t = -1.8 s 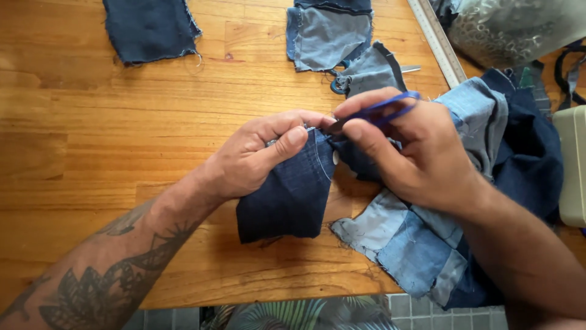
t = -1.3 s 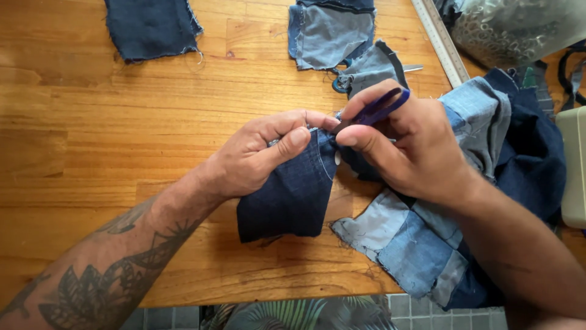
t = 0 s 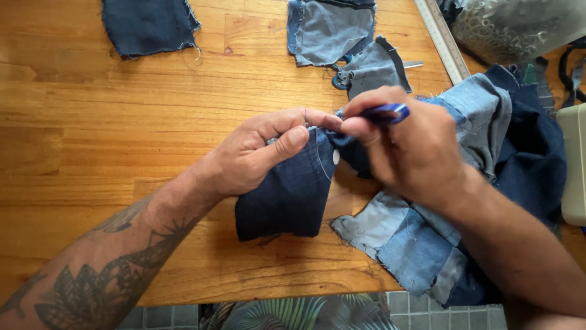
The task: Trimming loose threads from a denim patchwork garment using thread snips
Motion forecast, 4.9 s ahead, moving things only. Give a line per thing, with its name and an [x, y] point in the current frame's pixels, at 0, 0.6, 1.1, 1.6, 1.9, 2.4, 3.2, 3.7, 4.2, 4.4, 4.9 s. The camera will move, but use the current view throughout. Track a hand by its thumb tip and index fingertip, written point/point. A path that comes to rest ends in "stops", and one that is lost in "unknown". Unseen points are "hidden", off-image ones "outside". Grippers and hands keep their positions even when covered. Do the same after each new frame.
blue-handled thread snips: [380, 114] [370, 118] [367, 122] [379, 107] [372, 109] [367, 117] [368, 117] [375, 122] [383, 107] [382, 94] [425, 94]
left hand: [305, 132]/[339, 126] [305, 133]/[335, 124] [305, 133]/[335, 126] [303, 129]/[335, 126] [303, 128]/[333, 126] [305, 132]/[333, 130] [303, 134]/[335, 119] [310, 141]/[295, 157] [315, 146]/[301, 162] [316, 149]/[316, 158] [316, 145]/[319, 165]
right hand: [351, 122]/[350, 113] [344, 129]/[338, 121] [341, 137]/[337, 124] [355, 117]/[349, 113] [357, 116]/[345, 116] [340, 132]/[339, 125] [343, 127]/[343, 120] [352, 119]/[340, 106] [344, 121]/[360, 112] [341, 118]/[360, 101] [388, 90]/[359, 93]

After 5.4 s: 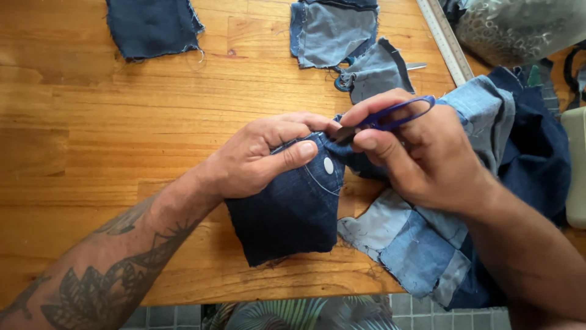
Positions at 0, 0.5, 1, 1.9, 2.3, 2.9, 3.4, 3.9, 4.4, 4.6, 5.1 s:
blue-handled thread snips: [377, 117] [366, 123] [368, 122] [367, 132] [368, 137] [372, 128] [366, 135] [358, 140] [388, 109] [381, 110] [385, 96]
denim patchwork garment: [366, 167] [359, 170] [358, 170] [343, 174] [341, 175] [342, 170] [340, 172] [337, 176] [349, 162] [354, 155] [374, 160]
left hand: [314, 149]/[326, 154] [315, 151]/[311, 166] [314, 151]/[318, 164] [313, 152]/[338, 148] [312, 150]/[339, 152] [309, 146]/[334, 142] [310, 145]/[338, 141] [309, 147]/[324, 157] [311, 140]/[317, 154] [316, 148]/[314, 163] [313, 147]/[329, 154]
right hand: [362, 133]/[346, 123] [349, 137]/[336, 128] [351, 136]/[337, 130] [346, 144]/[334, 131] [341, 149]/[332, 131] [354, 137]/[343, 124] [343, 145]/[336, 132] [324, 148]/[330, 130] [357, 109]/[362, 109] [345, 121]/[351, 110] [379, 103]/[360, 93]

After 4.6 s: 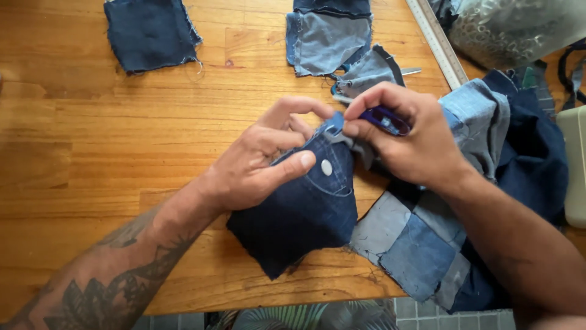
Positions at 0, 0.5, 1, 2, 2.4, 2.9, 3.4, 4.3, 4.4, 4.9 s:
blue-handled thread snips: [377, 117] [381, 105] [367, 136] [384, 126] [373, 135] [374, 117] [421, 112] [337, 138] [336, 134] [331, 139]
denim patchwork garment: [353, 163] [372, 168] [356, 175] [359, 175] [357, 178] [367, 180] [379, 168] [353, 176] [354, 175] [358, 178]
left hand: [314, 158]/[314, 171] [311, 156]/[328, 162] [312, 158]/[319, 170] [311, 162]/[323, 170] [304, 157]/[297, 170] [318, 161]/[301, 170] [308, 156]/[292, 170] [303, 144]/[285, 158] stops
right hand: [342, 130]/[349, 119] [375, 113]/[356, 103] [350, 153]/[348, 126] [362, 140]/[353, 120] [345, 146]/[351, 138] [339, 128]/[354, 117] [393, 107]/[361, 103] [351, 148]/[334, 120] [351, 146]/[343, 119] [357, 146]/[338, 127]

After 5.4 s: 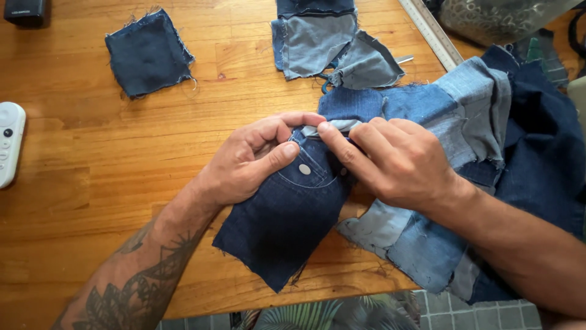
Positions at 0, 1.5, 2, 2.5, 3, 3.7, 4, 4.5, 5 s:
blue-handled thread snips: [316, 138] [345, 144] [358, 142] [375, 117] [342, 136] [327, 147] [327, 147] [328, 145] [367, 134]
denim patchwork garment: [348, 177] [349, 186] [365, 186] [362, 183] [353, 182] [355, 185] [356, 185] [355, 186] [363, 185]
left hand: [296, 147]/[277, 160] [299, 154]/[279, 164] [308, 162]/[300, 168] [318, 170]/[301, 179] [307, 159]/[293, 173] [309, 157]/[288, 171] [309, 158]/[289, 171] [308, 159]/[293, 171] [315, 170]/[292, 174]
right hand: [350, 148]/[323, 126] [346, 153]/[323, 135] [329, 154]/[332, 148] [339, 135]/[345, 136] [348, 145]/[347, 115] [335, 154]/[332, 129] [340, 148]/[330, 128] [344, 146]/[331, 124] [337, 154]/[329, 110]

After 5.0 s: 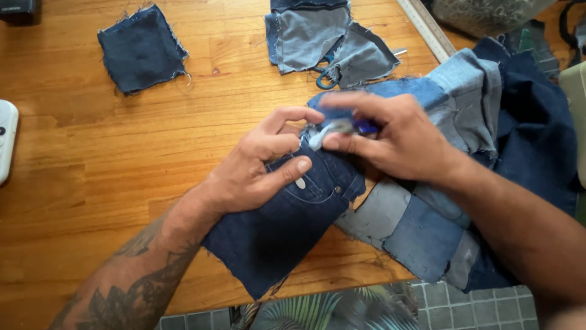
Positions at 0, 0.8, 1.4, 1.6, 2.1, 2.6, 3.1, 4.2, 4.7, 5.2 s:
blue-handled thread snips: [359, 126] [371, 105] [326, 139] [324, 144] [322, 149] [324, 141] [364, 129] [372, 118] [364, 125] [325, 162]
denim patchwork garment: [355, 177] [353, 174] [347, 174] [347, 175] [347, 182] [351, 178] [357, 178] [335, 181] [333, 186] [374, 146]
left hand: [308, 162]/[285, 168] [313, 165]/[309, 169] [303, 157]/[279, 173] [306, 158]/[293, 171] [308, 157]/[277, 172] [307, 163]/[287, 174] [307, 158]/[289, 168] [303, 167]/[295, 176] [309, 172]/[293, 179] [304, 162]/[267, 172]
right hand: [330, 147]/[321, 103] [335, 125]/[345, 124] [335, 153]/[334, 121] [333, 153]/[332, 127] [336, 145]/[330, 130] [333, 149]/[330, 120] [335, 147]/[326, 128] [338, 140]/[342, 136] [346, 134]/[335, 120] [333, 157]/[349, 195]

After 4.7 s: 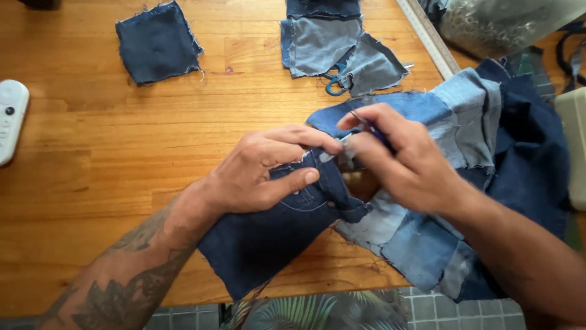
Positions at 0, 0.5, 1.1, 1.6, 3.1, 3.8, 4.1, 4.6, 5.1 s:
blue-handled thread snips: [374, 132] [331, 165] [327, 164] [357, 156] [331, 159] stops
denim patchwork garment: [341, 188] [383, 152] [385, 151] [348, 199] [392, 150] [395, 146] stops
left hand: [318, 172]/[301, 179] [315, 163]/[277, 169] [319, 169]/[284, 176] [315, 173]/[305, 171] [317, 158]/[300, 168] [317, 160]/[301, 168] [320, 163]/[304, 170] stops
right hand: [355, 139]/[345, 125] [340, 161]/[352, 200] [332, 164]/[351, 200] [333, 164]/[331, 146] [335, 172]/[355, 190] [337, 168]/[359, 192] stops

